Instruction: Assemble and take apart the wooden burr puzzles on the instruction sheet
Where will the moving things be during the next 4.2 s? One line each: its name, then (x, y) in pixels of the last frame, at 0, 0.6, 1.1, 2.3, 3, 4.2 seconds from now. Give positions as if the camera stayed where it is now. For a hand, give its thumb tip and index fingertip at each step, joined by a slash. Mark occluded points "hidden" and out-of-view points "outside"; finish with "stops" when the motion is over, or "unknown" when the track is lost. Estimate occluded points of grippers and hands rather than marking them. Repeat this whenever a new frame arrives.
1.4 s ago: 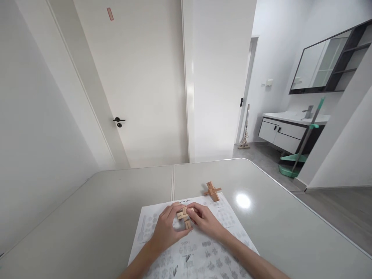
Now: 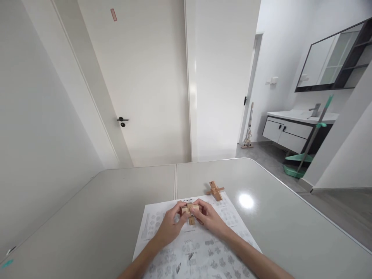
small light wooden burr puzzle: (190, 212) (189, 214) (188, 214) (187, 211) (188, 210) (176, 200)
left hand: (188, 213)/(190, 208) (186, 209)/(189, 212) (197, 229)/(192, 203) (194, 224)/(190, 203) (194, 224)/(190, 204) (182, 203)/(175, 192)
right hand: (192, 208)/(193, 213) (192, 206)/(194, 214) (194, 205)/(193, 214) (194, 205)/(192, 209) (192, 209)/(191, 208) (190, 221)/(188, 218)

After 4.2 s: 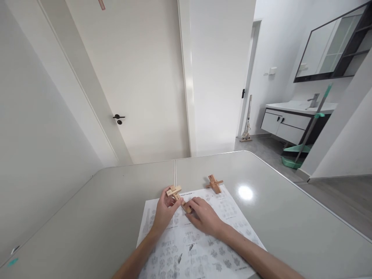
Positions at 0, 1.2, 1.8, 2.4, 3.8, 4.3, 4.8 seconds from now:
small light wooden burr puzzle: (175, 195) (175, 195) (182, 199) (185, 201) (187, 204) stops
left hand: (181, 198)/(174, 187) (181, 199)/(172, 187) (189, 206)/(181, 191) (192, 211)/(186, 193) (194, 216)/(188, 195) (195, 219)/(191, 198) (195, 217)/(188, 195)
right hand: (190, 214)/(188, 212) (193, 196)/(193, 193) (193, 199)/(190, 195) (194, 201)/(190, 197) (193, 205)/(185, 202) (191, 210)/(185, 206) (194, 201)/(190, 204)

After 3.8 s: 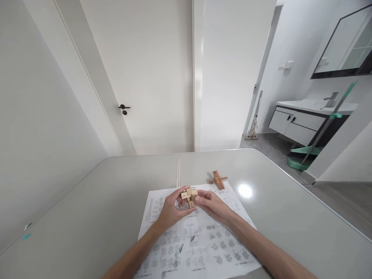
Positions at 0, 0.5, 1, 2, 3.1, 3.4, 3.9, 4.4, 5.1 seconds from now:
small light wooden burr puzzle: (189, 197) (191, 199) (189, 198) (188, 198) (202, 187) (202, 185) stops
left hand: (196, 209)/(190, 188) (196, 212)/(193, 191) (196, 210)/(191, 189) (195, 208)/(191, 188) (191, 200)/(190, 191) (191, 200)/(191, 192) (191, 198)/(190, 197) stops
right hand: (195, 198)/(187, 194) (193, 203)/(187, 199) (196, 195)/(192, 198) (195, 193)/(195, 199) (205, 182)/(206, 190) (202, 185)/(204, 191) (198, 188)/(201, 192) (201, 187)/(205, 188) (201, 186)/(206, 192)

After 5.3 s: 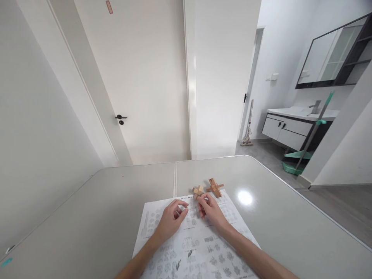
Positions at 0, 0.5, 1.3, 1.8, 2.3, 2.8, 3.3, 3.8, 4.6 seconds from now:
larger brown wooden burr puzzle: (214, 188) (214, 188) (213, 186) (214, 186) (214, 187) (215, 186) (214, 185) (188, 202) (183, 206)
left hand: (188, 209)/(188, 209) (188, 209)/(189, 209) (184, 204)/(182, 213) (183, 205)/(180, 214) (183, 205)/(181, 214) (183, 205)/(181, 213) (183, 205)/(181, 214) (184, 222)/(186, 194) (186, 221)/(185, 197)
right hand: (198, 196)/(203, 203) (197, 196)/(202, 204) (219, 180)/(221, 193) (211, 184)/(208, 187) (211, 185)/(208, 185) (214, 182)/(211, 186) (215, 183)/(211, 187) (197, 204)/(195, 214) (189, 209)/(190, 215)

